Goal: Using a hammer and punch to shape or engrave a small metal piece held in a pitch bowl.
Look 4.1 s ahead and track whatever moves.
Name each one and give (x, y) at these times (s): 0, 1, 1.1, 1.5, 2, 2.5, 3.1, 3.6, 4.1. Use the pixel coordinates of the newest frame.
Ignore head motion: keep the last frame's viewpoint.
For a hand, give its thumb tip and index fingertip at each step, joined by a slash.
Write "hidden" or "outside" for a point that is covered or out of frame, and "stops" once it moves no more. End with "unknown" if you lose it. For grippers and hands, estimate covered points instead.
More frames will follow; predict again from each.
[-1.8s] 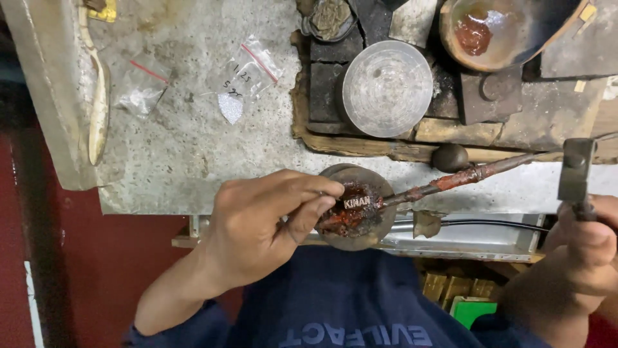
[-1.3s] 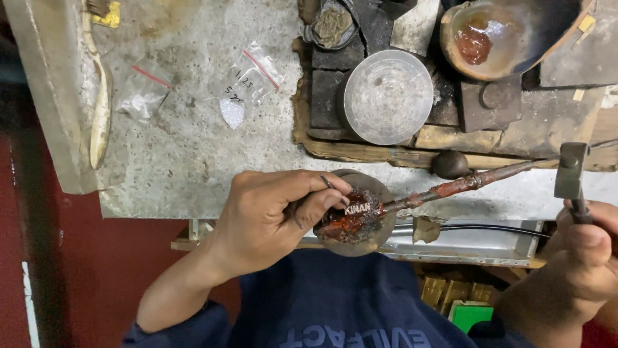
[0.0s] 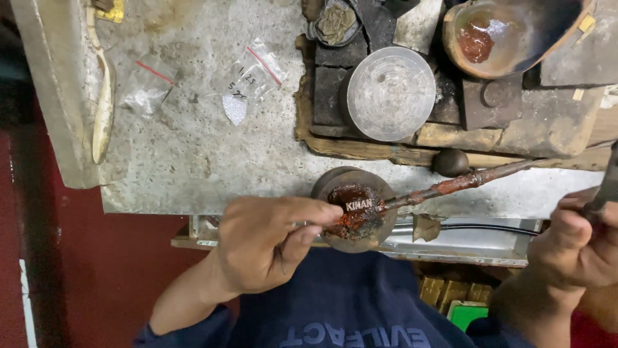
small steel hammer with black grip: (601, 198) (557, 239) (583, 229) (579, 210) (576, 204) (573, 196) (582, 194) (580, 181) (580, 178)
thin steel punch: (301, 223) hidden hidden hidden (345, 195) (347, 194) (320, 200) (300, 203) (302, 199)
pitch-coated stick with KINAN nameplate: (435, 191) (426, 219) (428, 222) (422, 220) stops
slim pointed silver tool: hidden (292, 279) (301, 278) (309, 264) hidden hidden hidden hidden (275, 232)
left hand: (313, 229)/(329, 215) (320, 243)/(328, 235) (330, 241)/(330, 231) (335, 228)/(337, 213) (353, 200)/(354, 185) (358, 200)/(357, 185) (331, 207)/(336, 189) (304, 209)/(316, 194) (309, 203)/(320, 191)
right hand: (579, 212)/(564, 208) (539, 258)/(523, 250) (557, 245)/(538, 241) (560, 226)/(539, 220) (559, 215)/(535, 217) (554, 217)/(536, 215) (559, 213)/(541, 211) (554, 206)/(538, 204) (552, 202)/(538, 199)

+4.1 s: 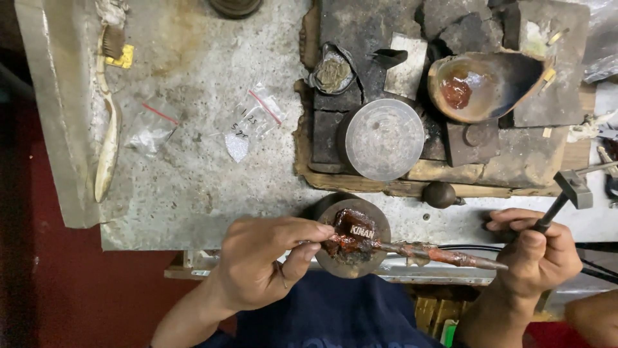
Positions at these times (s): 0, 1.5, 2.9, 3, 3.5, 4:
small steel hammer with black grip: (556, 208) (555, 216) (528, 260) (532, 267) (511, 277) (531, 266)
thin steel punch: (307, 242) (347, 213) (342, 211) (344, 212) (352, 220) (350, 219)
pitch-coated stick with KINAN nameplate: (413, 251) (413, 251) (403, 262) (404, 268) (409, 276) (407, 282)
slim pointed silver tool: (282, 275) (309, 242) (305, 241) (308, 242) (314, 251) (313, 251)
left hand: (314, 246)/(324, 233) (349, 220)/(354, 214) (341, 221)/(348, 215) (343, 222)/(351, 215) (354, 229)/(357, 221) (353, 228)/(357, 223)
right hand: (533, 230)/(521, 227) (535, 237)/(522, 231) (476, 282)/(502, 290) (469, 289)/(499, 301) (491, 306)/(491, 301) (518, 288)/(503, 292)

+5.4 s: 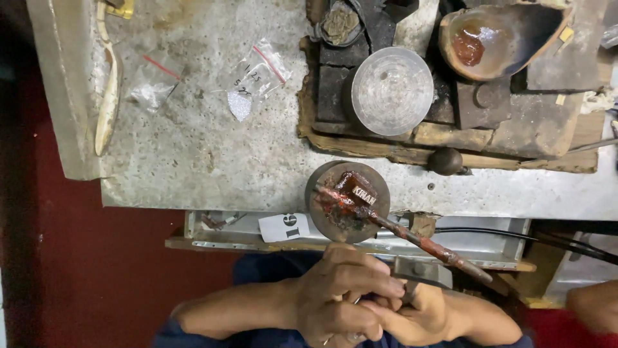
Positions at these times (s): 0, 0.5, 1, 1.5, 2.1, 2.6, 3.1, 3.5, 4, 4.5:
small steel hammer with black grip: (417, 276) (491, 282) (565, 328) (575, 265) (572, 260) (524, 209) (454, 176) (400, 152) (410, 154) (412, 179)
thin steel punch: (355, 302) (319, 293) (334, 176) (342, 170) (340, 168) (342, 165) (338, 165) (342, 166) (340, 172) (340, 176)
slim pointed silver tool: (328, 339) (364, 297) (341, 244) (314, 183) (320, 180) hidden hidden hidden hidden hidden
left hand: (363, 334)/(377, 324) (334, 296)/(347, 287) (340, 193)/(349, 177) (349, 178)/(354, 181) (345, 180)/(353, 176) (349, 178)/(351, 187) (348, 178)/(355, 181) (347, 180)/(351, 184) (348, 184)/(354, 187) (347, 181)/(351, 179)
right hand: (372, 309)/(384, 305) (391, 287)/(423, 290) (486, 300)/(531, 319) (507, 240)/(541, 276) (491, 250)/(530, 272) (533, 228)/(524, 234) unknown

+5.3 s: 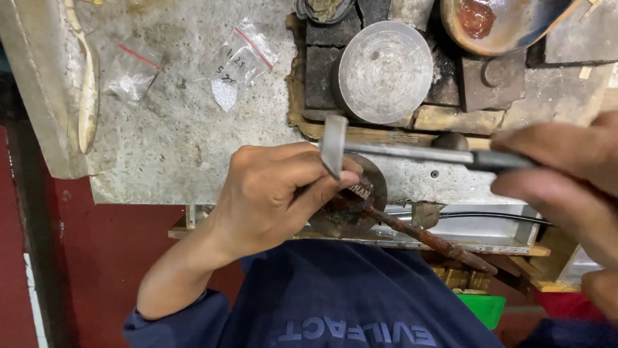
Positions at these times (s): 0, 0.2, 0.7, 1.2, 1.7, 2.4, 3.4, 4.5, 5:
small steel hammer with black grip: (425, 155) (434, 194) (438, 231) (438, 219) (433, 220) (519, 232) (468, 225) (479, 211) (504, 204)
thin steel punch: (333, 177) (333, 179) (358, 192) hidden hidden (328, 194) (310, 179) (286, 147) (261, 166)
pitch-coated stick with KINAN nameplate: (408, 230) (408, 230) (408, 230) (408, 230) (408, 230) (408, 230) (408, 230) (362, 226) (387, 194)
left hand: (349, 181)/(340, 191) (352, 187)/(339, 189) (358, 192)/(359, 180) (358, 183)/(351, 181) (354, 184)/(352, 183) (351, 203)/(346, 182) (326, 186)/(326, 165) (298, 155)/(302, 134) (270, 173)/(275, 155)
right hand: (487, 190)/(478, 151) (498, 224)/(492, 159) (495, 266)/(507, 195) (489, 260)/(499, 196) (480, 259)/(491, 201) (548, 258)/(531, 245) (438, 258)/(437, 241) (450, 246)/(459, 241) (464, 237)/(524, 228)

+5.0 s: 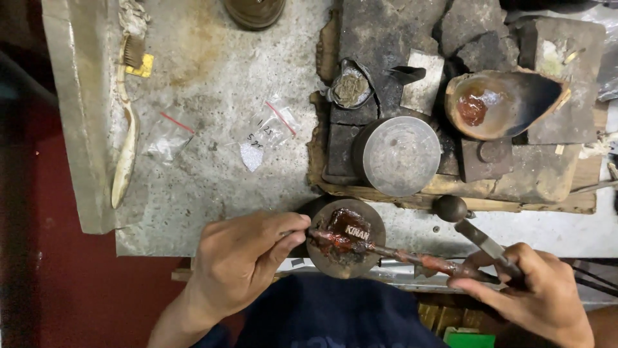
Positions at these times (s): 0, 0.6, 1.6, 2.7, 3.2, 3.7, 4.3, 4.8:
small steel hammer with black grip: (497, 256) (545, 243) outside (416, 330) (452, 343) (547, 309) (377, 340) (560, 257)
thin steel punch: (292, 232) (337, 224) (313, 313) (307, 327) (308, 309) (303, 265) (330, 235) (347, 232)
pitch-coated stick with KINAN nameplate: (401, 255) (404, 260) (404, 260) (404, 260) (404, 260) (407, 258) (345, 290) (339, 285)
left hand: (301, 239)/(304, 221) (343, 234)/(349, 215) (308, 313)/(329, 319) (317, 321)/(329, 324) (331, 311)/(336, 299) (319, 264)/(320, 248) (336, 237)/(343, 225) (342, 233)/(352, 224)
right hand: (463, 286)/(516, 279) (498, 268)/(506, 235) outside/(445, 344) (362, 319)/(363, 309) (398, 340)/(389, 317) (471, 284)/(470, 265) outside/(379, 343) (504, 252)/(511, 257)

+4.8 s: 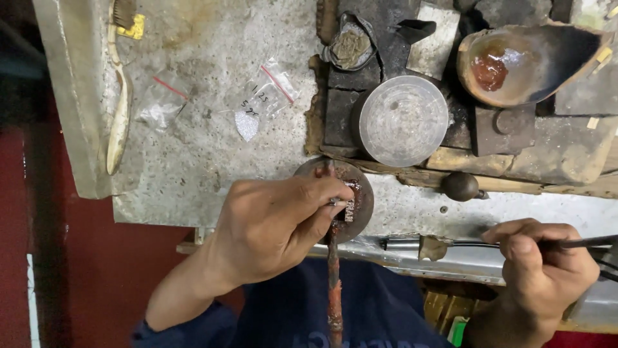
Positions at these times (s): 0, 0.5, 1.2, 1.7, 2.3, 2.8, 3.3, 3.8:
small steel hammer with black grip: (584, 243) (568, 239) (563, 239) (556, 241) (553, 239) (554, 238) (530, 237) (487, 252)
left hand: (333, 204)/(344, 193) (334, 203)/(346, 193) (328, 200)/(339, 188) (330, 201)/(340, 186) (328, 200)/(340, 187) (332, 198)/(342, 193) (334, 198)/(346, 196) (330, 190)/(350, 196)
right hand: (519, 236)/(527, 242) (505, 230)/(515, 240) (504, 229)/(516, 238) (504, 233)/(516, 240) (503, 232)/(518, 240) (503, 232)/(519, 240) (500, 236)/(504, 238) (533, 285)/(539, 231)

